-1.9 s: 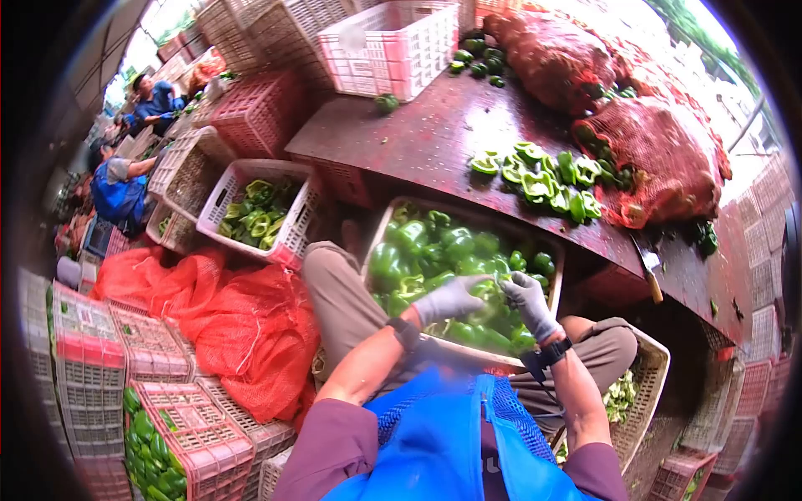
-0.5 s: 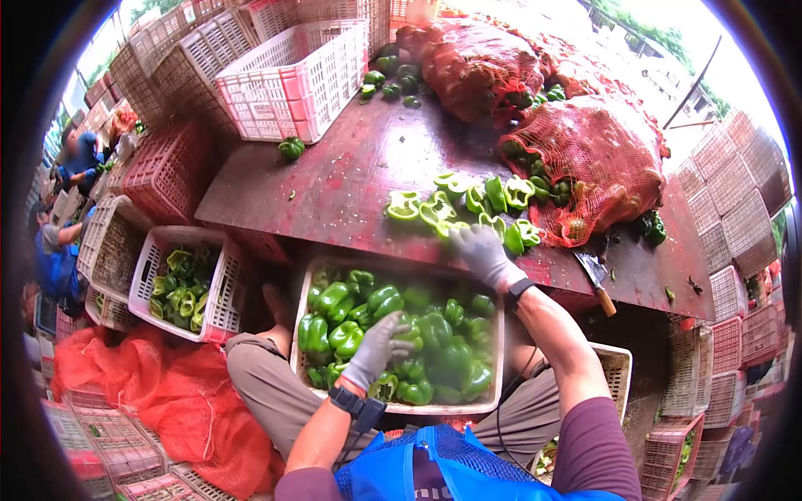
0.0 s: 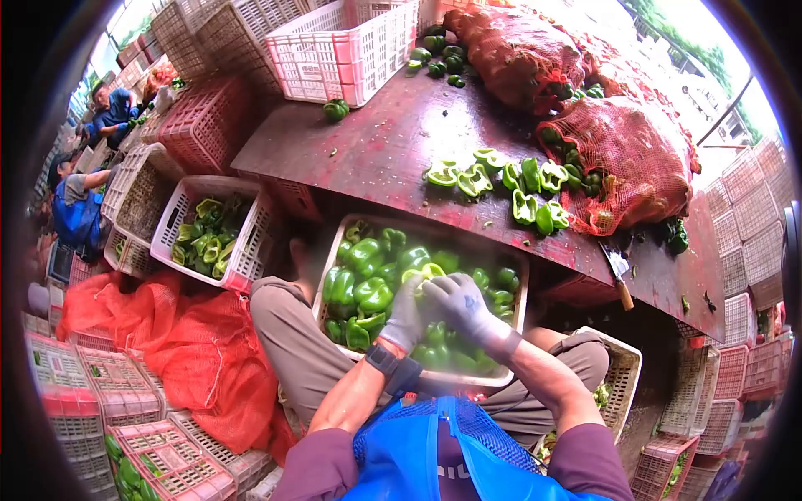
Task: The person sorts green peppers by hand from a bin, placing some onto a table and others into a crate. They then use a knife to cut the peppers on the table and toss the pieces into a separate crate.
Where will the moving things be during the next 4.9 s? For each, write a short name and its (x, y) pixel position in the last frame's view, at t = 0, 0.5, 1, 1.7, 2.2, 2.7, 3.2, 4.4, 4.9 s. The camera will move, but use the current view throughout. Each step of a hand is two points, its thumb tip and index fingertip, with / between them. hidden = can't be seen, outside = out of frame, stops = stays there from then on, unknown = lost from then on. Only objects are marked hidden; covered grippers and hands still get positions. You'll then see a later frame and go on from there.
green pepper half: (424, 274) (392, 287) (338, 284) (338, 284) (338, 284) hidden hidden hidden hidden
green pepper half: (524, 208) (524, 208) (524, 208) (524, 208) (515, 202) (395, 305) (337, 284) hidden hidden
green pepper half: (544, 219) (544, 219) (544, 219) (544, 219) (544, 219) (544, 219) (544, 219) (524, 213) (340, 310)
pale pepper core: hidden (423, 280) (465, 269) hidden hidden hidden hidden hidden hidden
left hand: (414, 274)/(431, 273) (381, 276)/(375, 271) (340, 295)/(317, 287) (350, 291)/(328, 281) (349, 292)/(329, 280) (399, 285)/(406, 275) (346, 284)/(326, 280) (371, 293)/(353, 271) (282, 287)/(286, 281)
right hand: (437, 303)/(427, 286) (434, 268)/(427, 269) (481, 261)/(466, 259) (608, 301)/(614, 290) (516, 214)/(515, 212) (400, 327)/(400, 310) (439, 323)/(449, 325) (522, 227)/(529, 217) (344, 309)/(344, 314)

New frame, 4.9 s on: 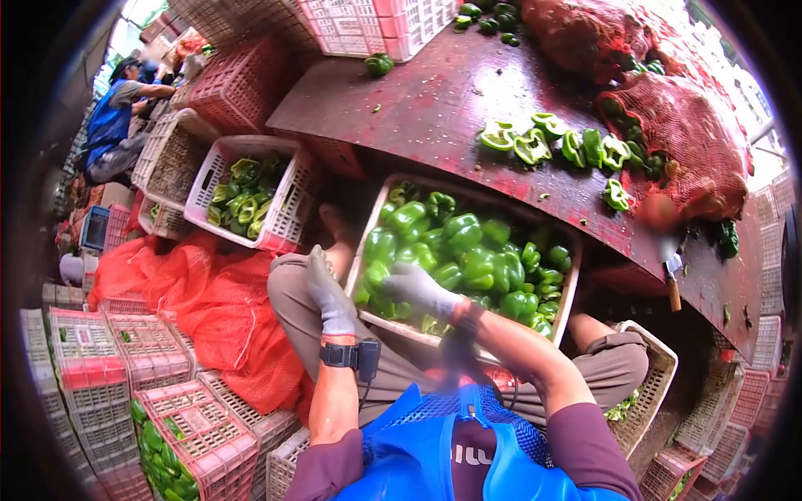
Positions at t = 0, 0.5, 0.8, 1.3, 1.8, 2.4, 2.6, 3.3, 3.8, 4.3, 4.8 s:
green pepper half: (378, 278) (410, 263) (417, 259) (417, 259) hidden hidden hidden hidden hidden hidden hidden
green pepper half: (593, 148) (593, 148) (593, 148) (592, 141) (490, 205) (474, 237) (459, 257) (450, 266) hidden hidden hidden
green pepper half: (573, 148) (573, 148) (573, 148) (573, 148) (573, 148) (573, 148) (573, 148) (573, 148) (573, 148) (573, 148) (561, 180)
left hand: (316, 254)/(321, 246) (388, 251)/(369, 245) (393, 250)/(365, 238) (393, 244)/(364, 232) (450, 194)/(492, 201) (463, 226)/(477, 208) (458, 229)/(484, 224) (461, 246)/(456, 226) (487, 319)/(501, 287) (491, 324)/(501, 287) (506, 305)/(504, 264)
right hand: (382, 279)/(382, 284) (418, 283)/(416, 268) (524, 233)/(523, 218) (592, 146)/(603, 143) (517, 232)/(513, 219) (470, 267)/(471, 238) (465, 286)/(458, 264) (574, 282)/(576, 274) (636, 381)/(646, 383) (597, 142)/(594, 127) (570, 181)/(577, 181)

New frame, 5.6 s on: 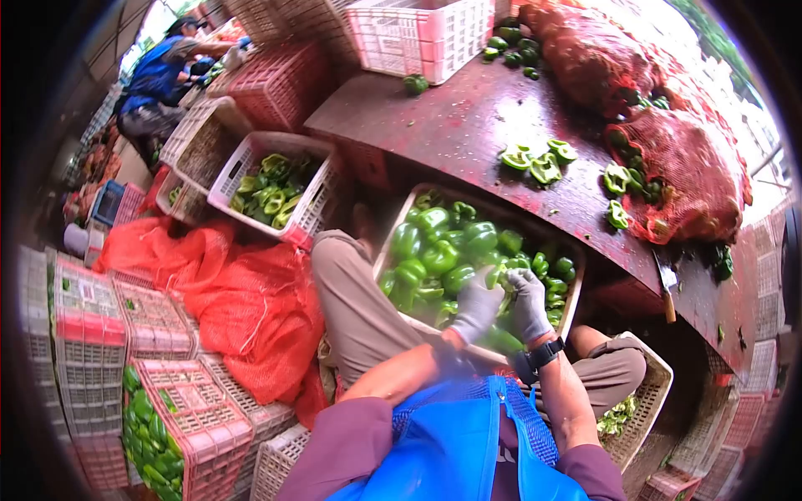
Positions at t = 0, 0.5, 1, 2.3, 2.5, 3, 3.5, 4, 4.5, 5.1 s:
green pepper half: (499, 276) (438, 297) hidden hidden hidden hidden hidden hidden hidden hidden
green pepper half: (516, 157) (516, 157) (516, 157) (487, 231) (488, 238) (479, 240) (540, 335) (544, 328) hidden hidden
green pepper half: (545, 168) (545, 168) (545, 168) (545, 168) (545, 168) (545, 168) (545, 168) (545, 168) (542, 168) (519, 255)
left hand: (496, 285)/(494, 268) (440, 312)/(437, 283) (466, 294)/(460, 263) (476, 212)/(490, 211) (482, 224)/(495, 224) (482, 240)/(476, 228) (514, 349)/(537, 331) (523, 335)/(542, 310) (524, 335)/(543, 310) (519, 230)/(530, 238)
right hand: (506, 273)/(508, 272) (627, 278)/(629, 275) (631, 394)/(637, 393) (509, 255)/(510, 215) (494, 260)/(496, 235) (488, 251)/(489, 245) (665, 325)/(663, 318) (637, 387)/(644, 384) (558, 179)/(552, 169) (522, 277)/(520, 262)

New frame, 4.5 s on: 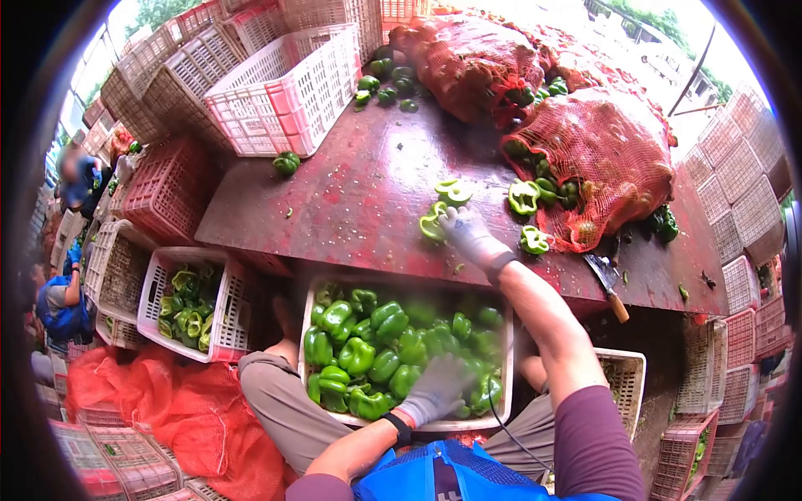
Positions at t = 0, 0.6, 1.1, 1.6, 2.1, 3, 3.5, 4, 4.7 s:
green pepper half: (435, 223) (426, 345) (432, 356) (451, 343) hidden hidden hidden hidden hidden
green pepper half: (454, 193) (454, 193) (454, 193) (454, 193) (454, 193) (429, 318) (429, 343) (441, 362) (426, 375)
left hand: (462, 405)/(474, 374) (416, 321)/(436, 316) (442, 352)/(434, 341) (452, 358)/(455, 327) (453, 355)/(456, 323) (413, 323)/(428, 316) (405, 326)/(443, 329) (428, 349)/(454, 344) (424, 358)/(440, 350)
right hand: (454, 230)/(446, 221) (431, 373)/(427, 355) (440, 388)/(442, 382) (618, 361)/(624, 361) (488, 215)/(477, 196) (419, 353)/(422, 340) (450, 378)/(440, 362) (453, 395)/(451, 381) (432, 401)/(425, 384)

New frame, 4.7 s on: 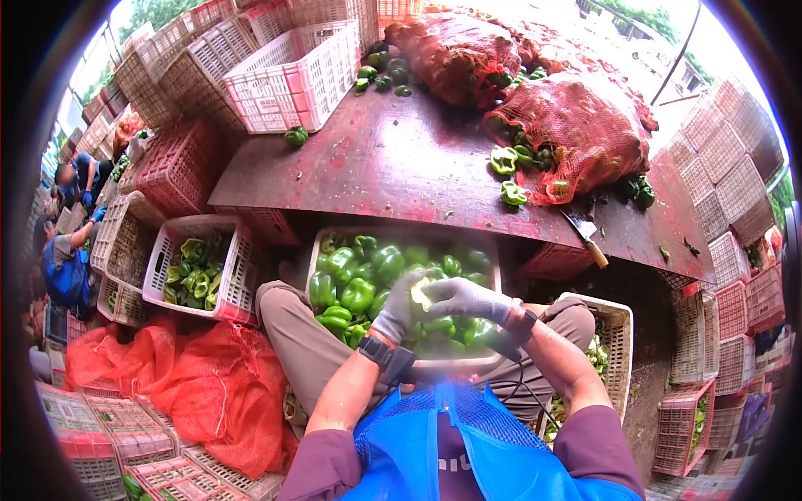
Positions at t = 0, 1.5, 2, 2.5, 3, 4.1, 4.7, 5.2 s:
green pepper half: (422, 294) (484, 283) hidden hidden hidden hidden hidden hidden
green pepper half: (513, 193) (513, 193) (507, 189) (458, 267) hidden (486, 275) hidden hidden
left hand: (420, 273)/(434, 270) (486, 306)/(493, 283) (478, 271)/(475, 261) (447, 254)/(462, 257) (472, 286)/(475, 280) (495, 300)/(507, 280) (500, 328)/(509, 302) (500, 325)/(507, 303)
right hand: (429, 310)/(422, 298) (599, 293)/(605, 280) (498, 195)/(508, 192) (468, 281)/(467, 270) (464, 285)/(462, 274) (632, 340)/(635, 336) (598, 274)/(599, 263) (497, 150)/(497, 149)

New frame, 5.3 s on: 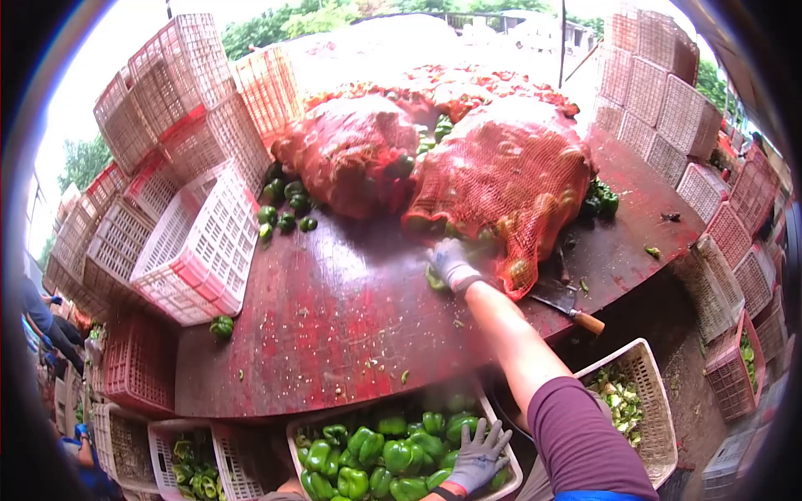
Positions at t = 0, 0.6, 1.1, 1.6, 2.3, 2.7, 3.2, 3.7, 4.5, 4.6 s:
green pepper half: (436, 276) (404, 414) (420, 447) hidden hidden hidden hidden hidden hidden hidden
small whole green pepper: (519, 274) (519, 274) (519, 274) (519, 274) (519, 274) (517, 273) (516, 271) (533, 295) (502, 383) (481, 393)
left hand: (507, 459)/(508, 432) (415, 423)/(400, 406) (426, 464)/(419, 437) (446, 423)/(445, 392) (441, 405)/(427, 402) (442, 405)/(427, 401) (442, 405)/(428, 398) (449, 405)/(435, 391) (459, 401)/(472, 391) (457, 409)/(478, 392)
right hand: (433, 261)/(434, 259) (418, 422)/(426, 405) (504, 410)/(500, 404) (642, 392)/(645, 381) (514, 332)/(508, 315) (496, 274)/(494, 262) (511, 283)/(519, 259) (515, 321)/(497, 304) (493, 399)/(501, 354) (477, 411)/(484, 356)

